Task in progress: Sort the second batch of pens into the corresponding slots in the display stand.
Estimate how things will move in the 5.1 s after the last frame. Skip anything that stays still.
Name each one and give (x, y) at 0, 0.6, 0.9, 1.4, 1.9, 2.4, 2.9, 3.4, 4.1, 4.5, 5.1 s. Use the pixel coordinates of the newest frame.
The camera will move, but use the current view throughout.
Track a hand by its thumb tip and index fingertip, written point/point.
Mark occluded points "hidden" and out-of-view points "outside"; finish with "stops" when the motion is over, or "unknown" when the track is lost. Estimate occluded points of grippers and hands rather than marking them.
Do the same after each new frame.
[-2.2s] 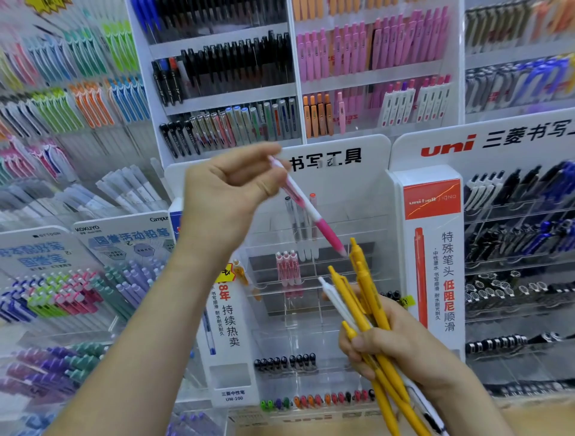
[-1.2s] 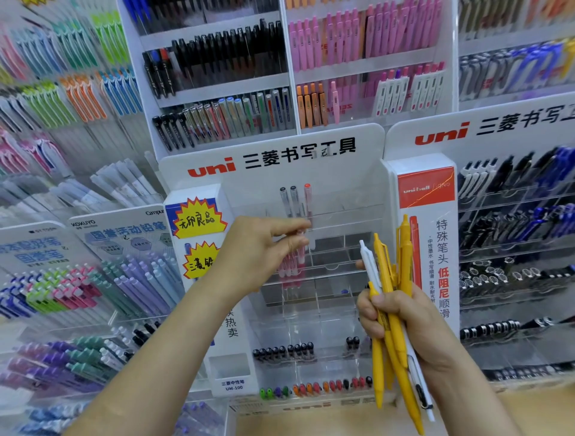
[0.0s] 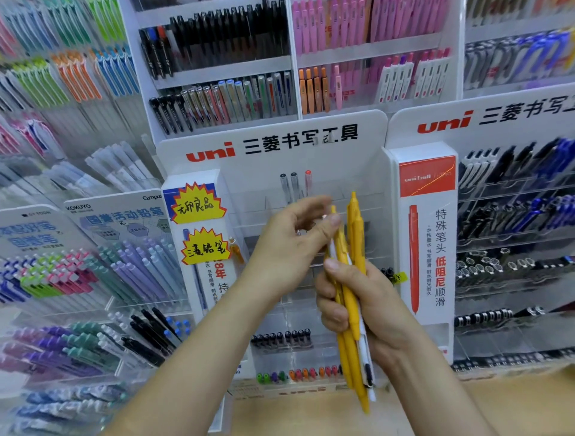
white pen with black clip: (365, 355) (329, 293) (329, 315) (255, 286) (273, 271) (305, 285) (306, 291) (307, 296) hidden hidden (204, 343)
plain white pen: (333, 252) (384, 226) (428, 235) (496, 237) (431, 255) (389, 270) (368, 275) (355, 278) (311, 281) (303, 316) (84, 396)
bunch of yellow pens: (350, 301) (380, 256) (405, 266) (476, 270) (431, 302) (390, 316) (379, 325) (366, 326) (353, 334) (348, 300) (124, 356)
left hand: (341, 215)/(336, 200) (307, 325)/(300, 295) (292, 344)/(285, 326) (213, 296)/(220, 282) (264, 267)/(269, 247) (302, 267)/(310, 259) (303, 279)/(312, 277) (313, 282)/(315, 275) (288, 237)/(307, 251) (358, 340)/(319, 309) (90, 392)/(116, 382)
right hand: (319, 261)/(327, 266) (359, 227)/(358, 227) (393, 233)/(402, 226) (456, 239)/(467, 232) (407, 266)/(411, 250) (369, 284)/(371, 276) (355, 289)/(348, 271) (345, 295)/(334, 273) (324, 310)/(314, 289) (331, 273)/(324, 249) (106, 327)/(83, 327)

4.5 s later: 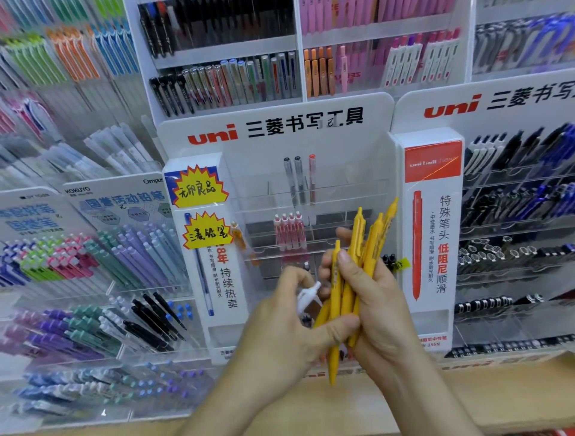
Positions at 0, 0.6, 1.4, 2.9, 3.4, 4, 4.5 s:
plain white pen: (306, 298) (73, 380) outside outside outside outside outside
bunch of yellow pens: (352, 283) (128, 336) outside outside outside outside outside
left hand: (362, 320)/(323, 292) (95, 369)/(120, 361) outside outside outside outside outside
right hand: (335, 256)/(328, 233) (109, 307)/(85, 306) outside outside outside outside outside

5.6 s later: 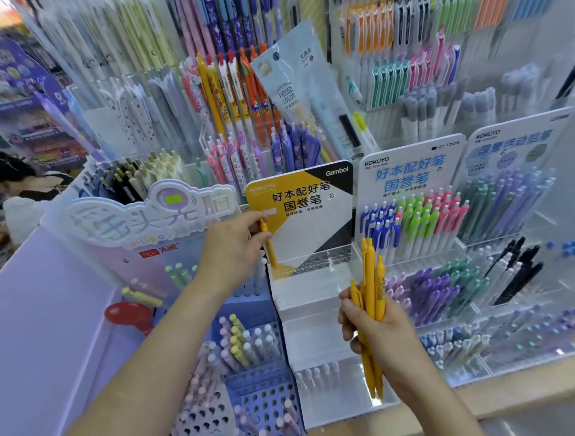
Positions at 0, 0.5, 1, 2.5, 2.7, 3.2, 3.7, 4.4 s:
bunch of yellow pens: (371, 315) (355, 319) (338, 320) (367, 311) (367, 312) (357, 316) (352, 313) (348, 287)
yellow pen: (269, 245) (272, 261) (272, 262) (275, 265) stops
yellow pen: hidden hidden hidden (278, 242) (277, 246) (282, 257) (284, 268) hidden
left hand: (268, 232)/(267, 218) (268, 231)/(271, 226) (270, 235)/(271, 228) (280, 227)/(278, 212) (279, 231)/(277, 220) (280, 227)/(282, 225) (292, 234)/(289, 227) (311, 257)/(306, 246)
right hand: (343, 302)/(338, 302) (327, 303)/(315, 294) (311, 299)/(294, 293) (345, 296)/(336, 296) (346, 296)/(335, 296) (338, 299)/(321, 293) (334, 295)/(311, 286) (332, 298)/(324, 295)

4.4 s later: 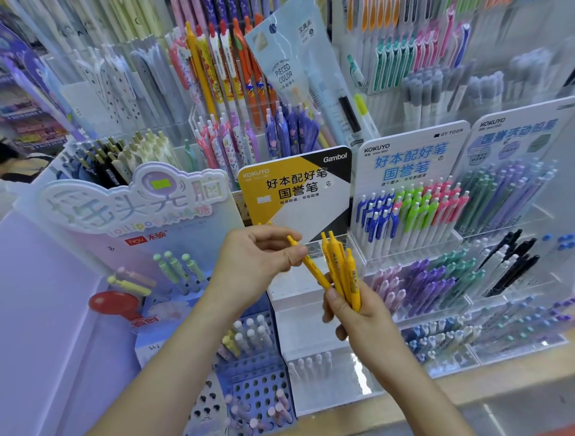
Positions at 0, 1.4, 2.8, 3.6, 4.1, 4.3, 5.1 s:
bunch of yellow pens: (343, 279) (360, 289) (381, 293) (378, 293) (381, 293) (381, 293) hidden
yellow pen: (310, 263) (286, 243) (291, 256) stops
yellow pen: hidden hidden (293, 228) (297, 245) (298, 249) stops
yellow pen: hidden hidden hidden hidden hidden (378, 262) (319, 223)
yellow pen: hidden hidden hidden hidden hidden (392, 302) (400, 257)
left hand: (306, 247)/(301, 235) (284, 211)/(286, 208) (297, 215)/(293, 203) (298, 214)/(298, 212) (331, 224)/(332, 225) (357, 257)/(360, 245) (304, 217)/(307, 205)
right hand: (327, 289)/(319, 287) (342, 285)/(324, 278) (357, 286)/(337, 289) (363, 281)/(336, 274) (364, 281)/(338, 273) (355, 288)/(332, 286) (398, 242)/(401, 236)

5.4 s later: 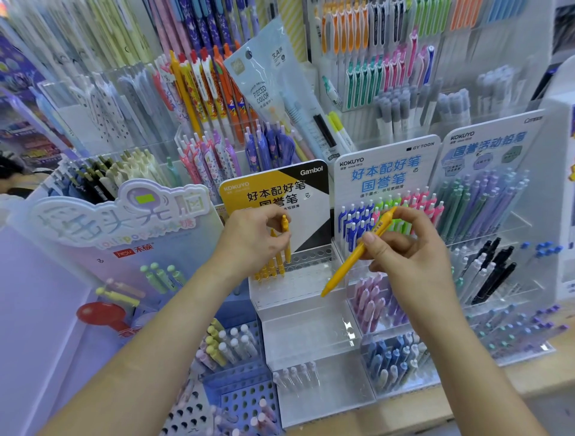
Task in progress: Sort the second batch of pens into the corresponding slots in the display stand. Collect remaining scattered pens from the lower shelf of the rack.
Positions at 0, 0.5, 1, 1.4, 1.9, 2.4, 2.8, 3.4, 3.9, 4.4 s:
yellow pen: (287, 240) (287, 248) (278, 250) (262, 256) (262, 256) (262, 256) (262, 256) hidden hidden hidden
yellow pen: (358, 253) (347, 238) (320, 230) (301, 235) (292, 251) (292, 251) (289, 239) hidden hidden hidden
left hand: (287, 231)/(292, 222) (291, 224)/(294, 219) (288, 224)/(290, 215) (272, 231)/(273, 225) (299, 220)/(303, 217) (294, 221)/(300, 213) (337, 262)/(345, 257) outside outside (554, 374)/(530, 356)
right hand: (365, 232)/(386, 216) (356, 214)/(367, 217) (321, 209)/(336, 206) (299, 220)/(312, 220) (291, 238)/(295, 229) (329, 254)/(321, 245) (469, 337)/(460, 329) outside outside outside

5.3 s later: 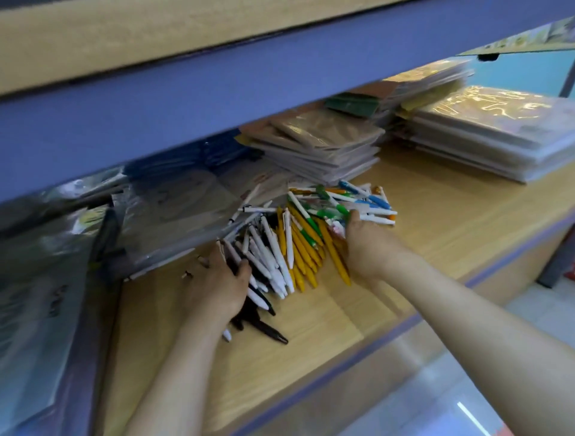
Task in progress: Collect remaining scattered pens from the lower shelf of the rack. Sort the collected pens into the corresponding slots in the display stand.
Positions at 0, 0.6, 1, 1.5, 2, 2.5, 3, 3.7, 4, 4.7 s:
bunch of assorted pens: (346, 225) (355, 231) (368, 229) (338, 276) (298, 283) (334, 257) outside hidden hidden hidden
white pen with black clip: hidden hidden (233, 226) (245, 239) (256, 261) (301, 220) (533, 174) hidden hidden hidden
left hand: (244, 257)/(218, 248) (224, 255)/(197, 233) (227, 241)/(221, 233) (239, 237)/(246, 231) (250, 249)/(235, 232) (330, 248)/(321, 213) outside/(551, 173) unknown
right hand: (354, 247)/(356, 208) (358, 243)/(365, 234) (376, 244)/(380, 249) (313, 252)/(319, 254) (293, 294)/(296, 272) (312, 226)/(306, 230) (540, 183)/(541, 196) unknown

